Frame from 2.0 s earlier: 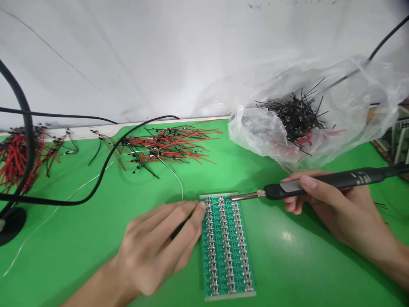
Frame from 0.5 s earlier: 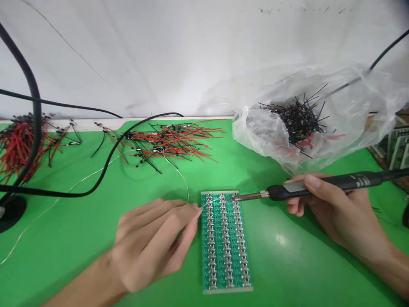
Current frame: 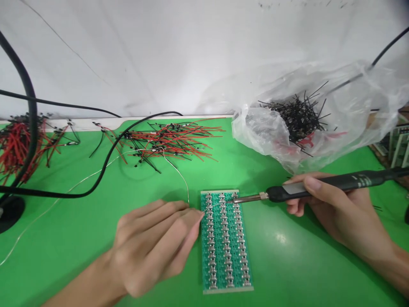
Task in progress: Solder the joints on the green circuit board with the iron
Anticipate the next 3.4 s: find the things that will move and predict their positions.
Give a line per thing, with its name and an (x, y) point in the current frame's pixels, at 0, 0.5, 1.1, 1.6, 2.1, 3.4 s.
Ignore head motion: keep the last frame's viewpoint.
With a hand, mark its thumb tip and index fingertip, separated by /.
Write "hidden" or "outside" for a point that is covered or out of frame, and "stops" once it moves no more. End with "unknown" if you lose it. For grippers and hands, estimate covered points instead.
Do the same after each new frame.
left hand: (196, 220)/(198, 219) (197, 222)/(197, 220) (196, 226)/(201, 220) (193, 223)/(197, 222) (196, 230)/(201, 224) (200, 228)/(202, 229)

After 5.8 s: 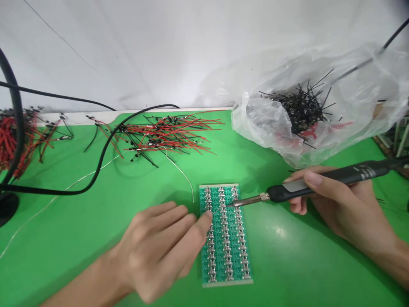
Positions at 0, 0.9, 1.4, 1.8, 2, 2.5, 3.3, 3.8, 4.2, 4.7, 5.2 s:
black soldering iron: (327, 180) (328, 179) (329, 180) (327, 181) (327, 181) (325, 181) (326, 181) (340, 177) (334, 180) (329, 182) (328, 180)
thin silver solder wire: hidden (176, 166) (177, 167) (178, 166) (178, 167) (180, 167) (179, 159) (178, 156) (176, 156) (178, 159) (179, 161)
green circuit board: (224, 234) (224, 234) (224, 234) (224, 234) (224, 234) (224, 234) (224, 234) (223, 227) (222, 220) stops
right hand: (299, 176)/(290, 189) (301, 175)/(292, 187) (302, 179)/(291, 188) (302, 180)/(291, 190) (300, 180)/(290, 190) (298, 178)/(288, 191) (299, 177)/(289, 191) (310, 174)/(297, 186) (306, 175)/(297, 188) (300, 177)/(289, 190) (300, 175)/(288, 189)

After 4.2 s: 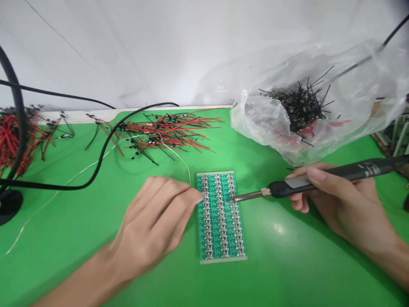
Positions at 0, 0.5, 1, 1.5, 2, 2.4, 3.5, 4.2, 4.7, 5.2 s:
black soldering iron: (329, 177) (325, 179) (324, 177) (323, 177) (321, 177) stops
left hand: (192, 203)/(201, 196) (195, 212)/(203, 206) (197, 215)/(204, 207) (197, 213)/(205, 206) (199, 214)/(205, 208) (195, 215)/(201, 209) (199, 220)/(204, 213) (199, 221)/(204, 212) (200, 220)/(204, 215) (199, 217)/(205, 213)
right hand: (303, 172)/(294, 184) (297, 174)/(286, 187) (297, 173)/(286, 186) (296, 173)/(285, 184) (296, 173)/(285, 187) (295, 172)/(284, 185) (297, 175)/(285, 187) stops

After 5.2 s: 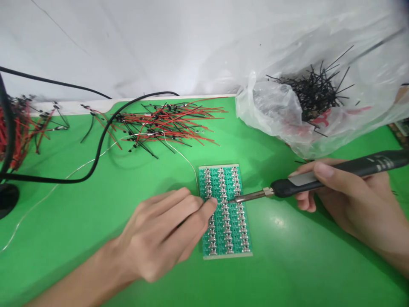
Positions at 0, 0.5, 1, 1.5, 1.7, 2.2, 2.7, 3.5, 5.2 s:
black soldering iron: (336, 172) (335, 172) (341, 170) (343, 172) (345, 171) (347, 174) (344, 174) (342, 174) (337, 175)
thin silver solder wire: (180, 152) (180, 152) (178, 141) (181, 147) (172, 141) (172, 145) (172, 148) (171, 144) (172, 143)
left hand: (202, 212)/(208, 208) (202, 212)/(210, 205) (193, 197)/(204, 185) (160, 163)/(163, 171) (119, 151)/(139, 146) (194, 220)/(195, 229) (191, 226)/(200, 228) (193, 224)/(200, 223) (196, 223)/(206, 216)

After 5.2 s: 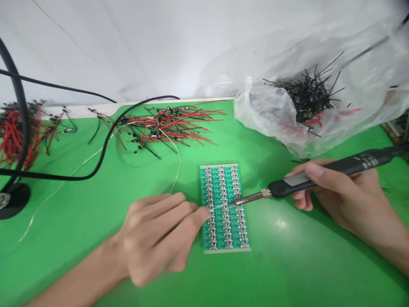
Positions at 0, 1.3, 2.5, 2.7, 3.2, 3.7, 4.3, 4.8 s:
black soldering iron: (328, 172) (339, 167) (335, 167) (334, 166) (331, 166) stops
green circuit board: (224, 207) (223, 194) stops
left hand: (197, 219)/(206, 212) (196, 209)/(205, 203) (188, 216)/(205, 210) (189, 215)/(205, 208) (191, 216)/(207, 208) (185, 224)/(202, 213) (190, 226)/(204, 215) (185, 220)/(200, 214)
right hand: (299, 169)/(288, 180) (306, 162)/(292, 176) (304, 162)/(290, 174) (303, 162)/(290, 175) stops

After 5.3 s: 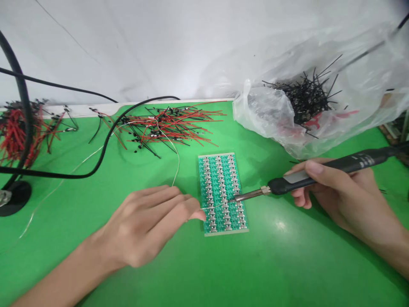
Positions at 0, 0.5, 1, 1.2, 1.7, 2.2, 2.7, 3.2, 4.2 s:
left hand: (187, 213)/(199, 213) (189, 222)/(199, 214) (191, 224)/(200, 214) (195, 219)/(200, 211) (195, 223)/(201, 216) (193, 227)/(201, 219) (193, 232)/(202, 220) (186, 232)/(202, 224) (188, 213)/(204, 221)
right hand: (299, 165)/(289, 177) (300, 164)/(288, 176) (299, 164)/(289, 179) (300, 166)/(289, 179) (303, 169)/(292, 183) (300, 169)/(288, 181) (298, 170)/(288, 182) (303, 168)/(291, 182) (302, 174)/(289, 182)

